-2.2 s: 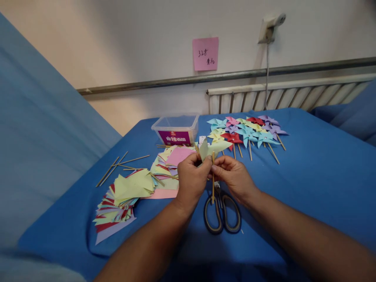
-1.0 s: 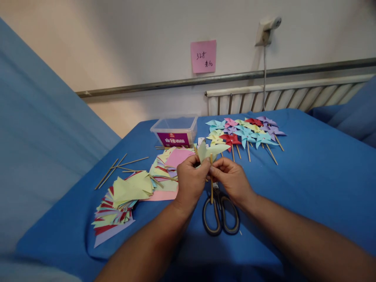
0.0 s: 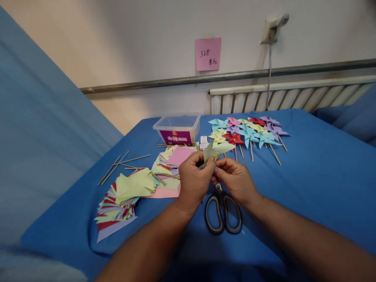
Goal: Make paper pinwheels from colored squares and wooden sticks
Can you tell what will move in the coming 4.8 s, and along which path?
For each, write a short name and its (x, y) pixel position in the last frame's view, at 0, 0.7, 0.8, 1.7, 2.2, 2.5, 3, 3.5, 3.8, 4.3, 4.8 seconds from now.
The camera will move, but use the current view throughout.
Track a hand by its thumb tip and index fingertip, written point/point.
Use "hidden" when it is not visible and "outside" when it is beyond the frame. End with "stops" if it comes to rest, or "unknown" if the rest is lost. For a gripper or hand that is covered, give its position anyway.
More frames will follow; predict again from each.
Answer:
pale green paper pinwheel on a wooden stick: (216, 152) (217, 153) (217, 153) (218, 153) (216, 152) (213, 151) (221, 159) (212, 152) (206, 149) (208, 145) (209, 148)
left hand: (212, 158)/(213, 160) (212, 160)/(215, 165) (212, 160)/(215, 165) (213, 162)/(217, 164) (218, 161)/(217, 160) (217, 157)/(216, 155) (226, 164)/(224, 161) (216, 156)/(214, 154) (210, 153)/(207, 151) (197, 145)/(203, 147) (208, 150)/(207, 145)
right hand: (211, 167)/(213, 170) (211, 168)/(216, 171) (211, 167)/(216, 171) (211, 167)/(216, 172) (213, 166)/(215, 169) (215, 165)/(219, 170) (221, 155)/(221, 154) (225, 151)/(224, 154) (208, 167)/(214, 172) (213, 162)/(213, 167) (213, 168)/(214, 174)

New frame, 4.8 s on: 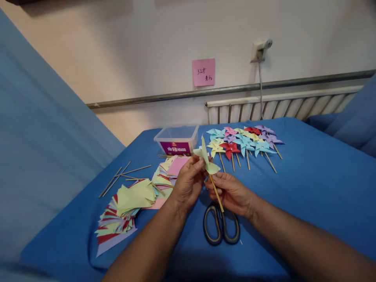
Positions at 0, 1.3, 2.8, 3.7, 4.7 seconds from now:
pale green paper pinwheel on a wooden stick: (206, 159) (214, 170) (208, 167) (209, 169) (218, 167)
left hand: (206, 161)/(205, 156) (218, 170)/(215, 169) (209, 165)/(206, 163) (212, 167)/(211, 164) (215, 165)/(219, 165)
right hand: (211, 178)/(212, 183) (223, 161)/(220, 155) (209, 179)/(214, 169) (214, 173)/(215, 173) (221, 163)/(223, 164)

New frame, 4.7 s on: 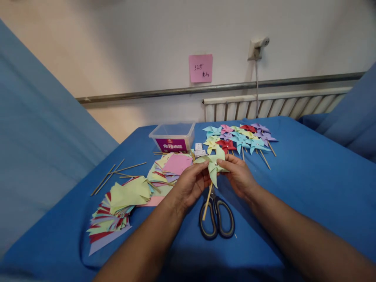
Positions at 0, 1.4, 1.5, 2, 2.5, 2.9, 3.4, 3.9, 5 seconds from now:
pale green paper pinwheel on a wooden stick: (214, 164) (202, 164) (202, 164) (203, 163) (198, 159) (197, 157) (197, 157) (203, 162) (205, 162)
left hand: (211, 162)/(215, 162) (208, 162)/(207, 164) (209, 162)/(207, 165) (206, 162)/(205, 160) (201, 159)/(199, 159) (199, 157)/(196, 159) (199, 158)/(196, 157) (207, 162)/(204, 163) (209, 163)/(206, 166)
right hand: (217, 160)/(219, 161) (208, 169)/(209, 171) (208, 168)/(209, 172) (208, 169)/(213, 161) (203, 175)/(209, 169) (194, 189)/(202, 187) (201, 174)/(206, 178) (209, 163)/(212, 171) (211, 161)/(212, 173)

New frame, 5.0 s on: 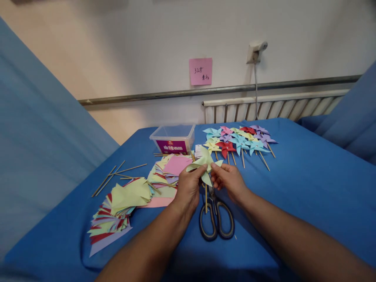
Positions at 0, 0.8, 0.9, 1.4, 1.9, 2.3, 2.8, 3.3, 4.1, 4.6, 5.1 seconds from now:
pale green paper pinwheel on a wooden stick: (205, 164) (204, 164) (205, 164) (205, 166) (205, 165) (199, 161) (199, 160) (201, 161) (197, 161) (197, 157) (218, 145)
left hand: (209, 164)/(206, 167) (206, 162)/(206, 163) (207, 163)/(207, 162) (209, 164)/(211, 164) (208, 164)/(207, 163) (201, 160)/(199, 160) (202, 161)/(198, 162) (203, 162)/(199, 163) (199, 161)/(197, 160) (198, 157)/(195, 156) (203, 158)/(203, 154)
right hand: (211, 162)/(212, 174) (210, 166)/(213, 172) (211, 165)/(215, 171) (210, 166)/(213, 169) (206, 169)/(210, 170) (202, 179)/(205, 179) (199, 182)/(204, 182) (195, 193)/(200, 190) (198, 193)/(205, 194) (199, 186)/(207, 184) (221, 169)/(227, 174)

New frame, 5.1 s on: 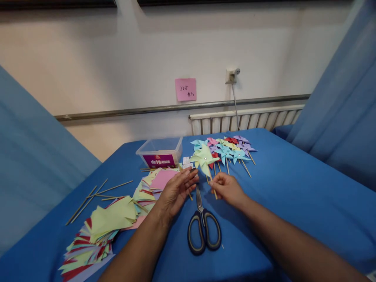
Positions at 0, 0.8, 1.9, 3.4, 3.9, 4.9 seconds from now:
pale green paper pinwheel on a wooden stick: (204, 159) (255, 152) (253, 152) (253, 155) stops
pink paper square: (163, 179) (163, 179) (163, 179) (165, 175) (159, 172) (206, 174)
left hand: (191, 172)/(192, 168) (199, 179)/(197, 175) (204, 184)/(202, 181) (169, 177)/(170, 179) (155, 172)/(157, 173) (195, 184)/(202, 182)
right hand: (209, 182)/(215, 185) (261, 166)/(261, 171) (258, 161)/(260, 168) (197, 192)/(202, 197) (197, 194)/(201, 199) (208, 173)/(202, 172)

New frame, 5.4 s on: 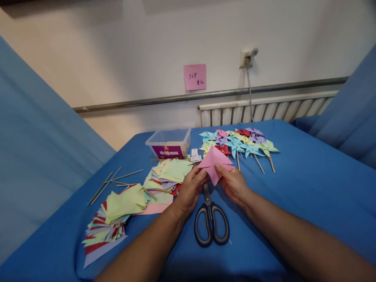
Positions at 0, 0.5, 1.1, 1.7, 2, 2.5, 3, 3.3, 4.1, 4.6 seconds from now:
pink paper square: (215, 164) (204, 167) (205, 172) (198, 167) (199, 167) (200, 170) stops
left hand: (205, 170)/(211, 163) (200, 165)/(202, 165) (200, 168)/(202, 169) (197, 168)/(197, 162) (200, 168)/(200, 163) (205, 170)/(203, 163) (208, 172)/(206, 164) stops
right hand: (216, 164)/(213, 162) (220, 161)/(212, 167) (215, 166)/(215, 170) (209, 180)/(204, 172) (207, 179)/(204, 177) (211, 177)/(212, 181) stops

